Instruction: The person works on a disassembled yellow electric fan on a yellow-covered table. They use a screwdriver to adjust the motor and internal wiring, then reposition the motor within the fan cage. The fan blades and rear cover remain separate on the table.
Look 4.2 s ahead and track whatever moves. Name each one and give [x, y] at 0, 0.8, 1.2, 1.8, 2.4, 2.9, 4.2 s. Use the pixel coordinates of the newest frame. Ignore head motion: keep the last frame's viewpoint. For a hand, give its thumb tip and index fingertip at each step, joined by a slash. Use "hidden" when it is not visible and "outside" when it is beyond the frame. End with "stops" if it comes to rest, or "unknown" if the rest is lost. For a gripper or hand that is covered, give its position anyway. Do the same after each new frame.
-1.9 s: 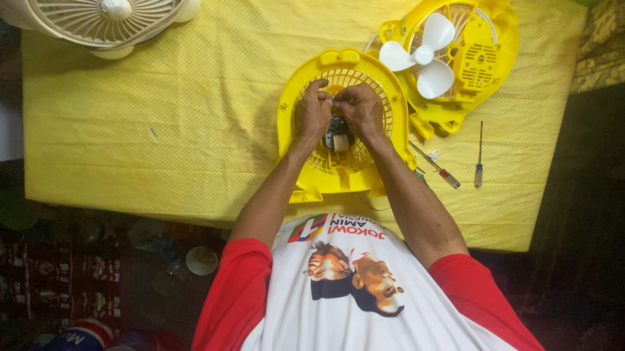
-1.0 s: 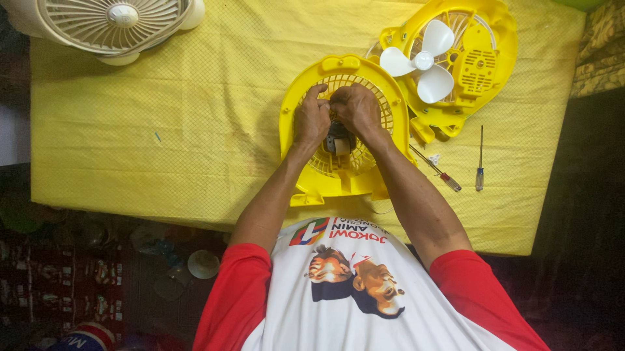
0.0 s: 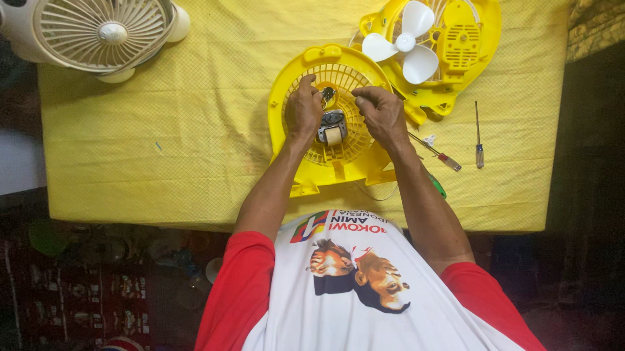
dark-handled screwdriver with red collar: hidden [405, 161] [405, 161] [405, 161] hidden hidden [434, 163]
left hand: [319, 93]/[313, 78] [379, 104]/[374, 88] [446, 135]/[447, 120] [468, 155]/[472, 143] [455, 170]/[460, 161] [444, 169]/[457, 158] [448, 183]/[457, 176]
right hand: [359, 100]/[356, 93] [434, 118]/[428, 111] [486, 150]/[481, 141] [503, 170]/[503, 163] [482, 166]/[482, 163] [461, 180]/[465, 168] [464, 189]/[464, 178]

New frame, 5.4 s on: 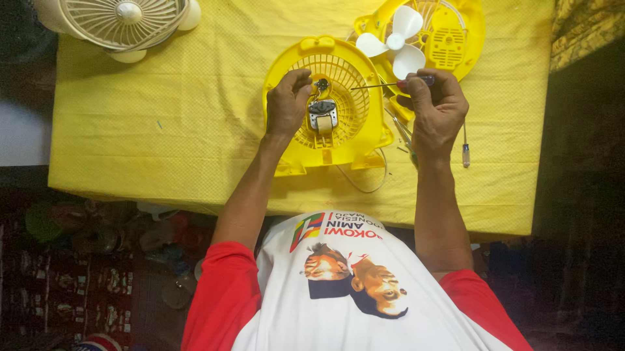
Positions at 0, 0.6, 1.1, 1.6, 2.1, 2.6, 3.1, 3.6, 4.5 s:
dark-handled screwdriver with red collar: [400, 83] [363, 63] [356, 70] [359, 69] [358, 70] [359, 72] [359, 72] [358, 72] [344, 61]
left hand: [311, 87]/[310, 72] [306, 85]/[308, 72] [308, 84]/[314, 74] [302, 85]/[313, 76] [318, 91]/[314, 80] [317, 94]/[315, 81] [314, 87]/[315, 77] [313, 91]/[312, 82] [313, 93]/[311, 86]
right hand: [412, 80]/[418, 74] [373, 71]/[376, 63] [363, 81]/[368, 70] [366, 79]/[370, 69] [364, 80]/[369, 70] [364, 80]/[367, 71] [364, 79]/[368, 69] [363, 80]/[366, 70] [348, 69]/[353, 57]

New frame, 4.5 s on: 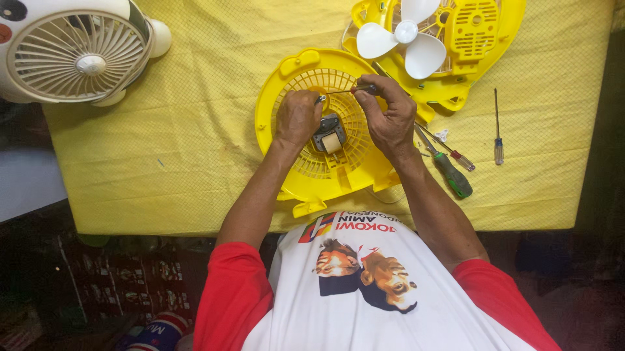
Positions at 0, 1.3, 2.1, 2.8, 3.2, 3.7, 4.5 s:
dark-handled screwdriver with red collar: [353, 90] [339, 92] [341, 90] [339, 92] [338, 91] [324, 90] [321, 92]
right hand: [359, 93]/[363, 79] [345, 92]/[348, 79] [347, 90]/[350, 76] [343, 91]/[346, 79] [342, 91]/[344, 78] [326, 93]/[325, 74] [325, 89]/[307, 62]

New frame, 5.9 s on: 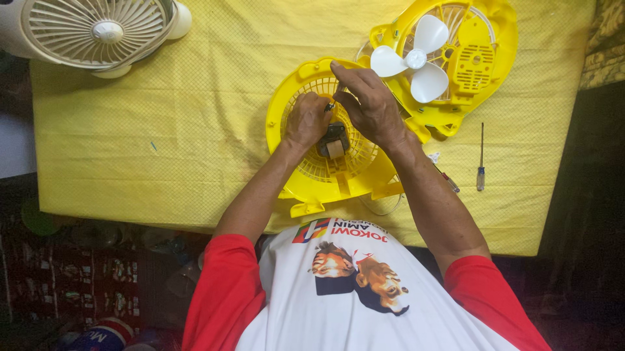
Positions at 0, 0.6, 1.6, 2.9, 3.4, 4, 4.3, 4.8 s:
dark-handled screwdriver with red collar: [337, 94] [334, 99] [332, 97] [337, 99] [346, 98] [363, 98] [369, 106] [370, 108]
left hand: [330, 115]/[327, 104] [331, 117]/[328, 103] [329, 115]/[326, 106] [328, 115]/[328, 105] [324, 110]/[326, 94] [311, 111]/[316, 90] [315, 105]/[322, 101] [314, 112]/[322, 104]
right hand: [337, 96]/[335, 66] [334, 98]/[333, 78] [336, 100]/[327, 71] [338, 94]/[342, 83] [346, 92]/[355, 81] [370, 93]/[376, 83] [378, 105]/[385, 97] [378, 108]/[385, 99]

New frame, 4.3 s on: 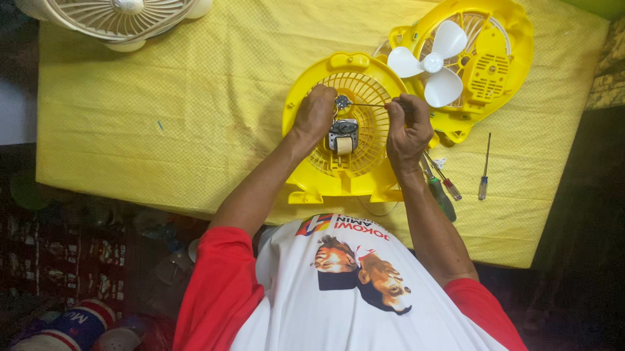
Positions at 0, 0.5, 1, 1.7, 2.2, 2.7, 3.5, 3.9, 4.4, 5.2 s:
dark-handled screwdriver with red collar: [384, 105] [384, 107] [384, 97] [362, 95] [358, 94] [380, 84] [386, 91] [389, 92] [388, 92] [353, 90]
left hand: [326, 99]/[333, 96] [324, 106]/[332, 99] [336, 116]/[326, 105] [334, 114]/[332, 105] [335, 114]/[332, 104] [334, 114]/[331, 93] [341, 115]/[340, 102] [338, 105]/[338, 99] [342, 113]/[338, 90] [334, 122]/[328, 111]
right hand: [392, 105]/[401, 97] [392, 108]/[400, 100] [392, 103]/[398, 94] [367, 99]/[368, 89] [363, 99]/[364, 88] [393, 86]/[393, 77] [393, 93]/[396, 85] [396, 94]/[400, 85] [394, 93]/[400, 84] [355, 94]/[356, 82]

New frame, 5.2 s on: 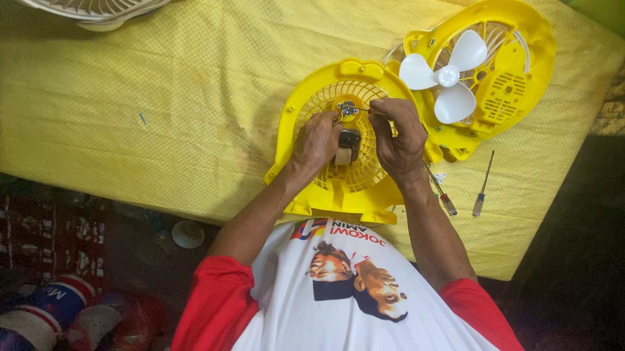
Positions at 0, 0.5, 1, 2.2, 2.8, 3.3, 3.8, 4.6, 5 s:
dark-handled screwdriver with red collar: [371, 111] [368, 110] [370, 110] [364, 110] [358, 103] [350, 103] [343, 105] stops
right hand: [372, 114]/[376, 104] [369, 115]/[372, 103] [371, 113]/[375, 103] [364, 113]/[368, 101] [361, 110]/[356, 83] [351, 109]/[346, 82] [347, 110]/[334, 83] [341, 108]/[336, 83] [343, 103]/[342, 83]

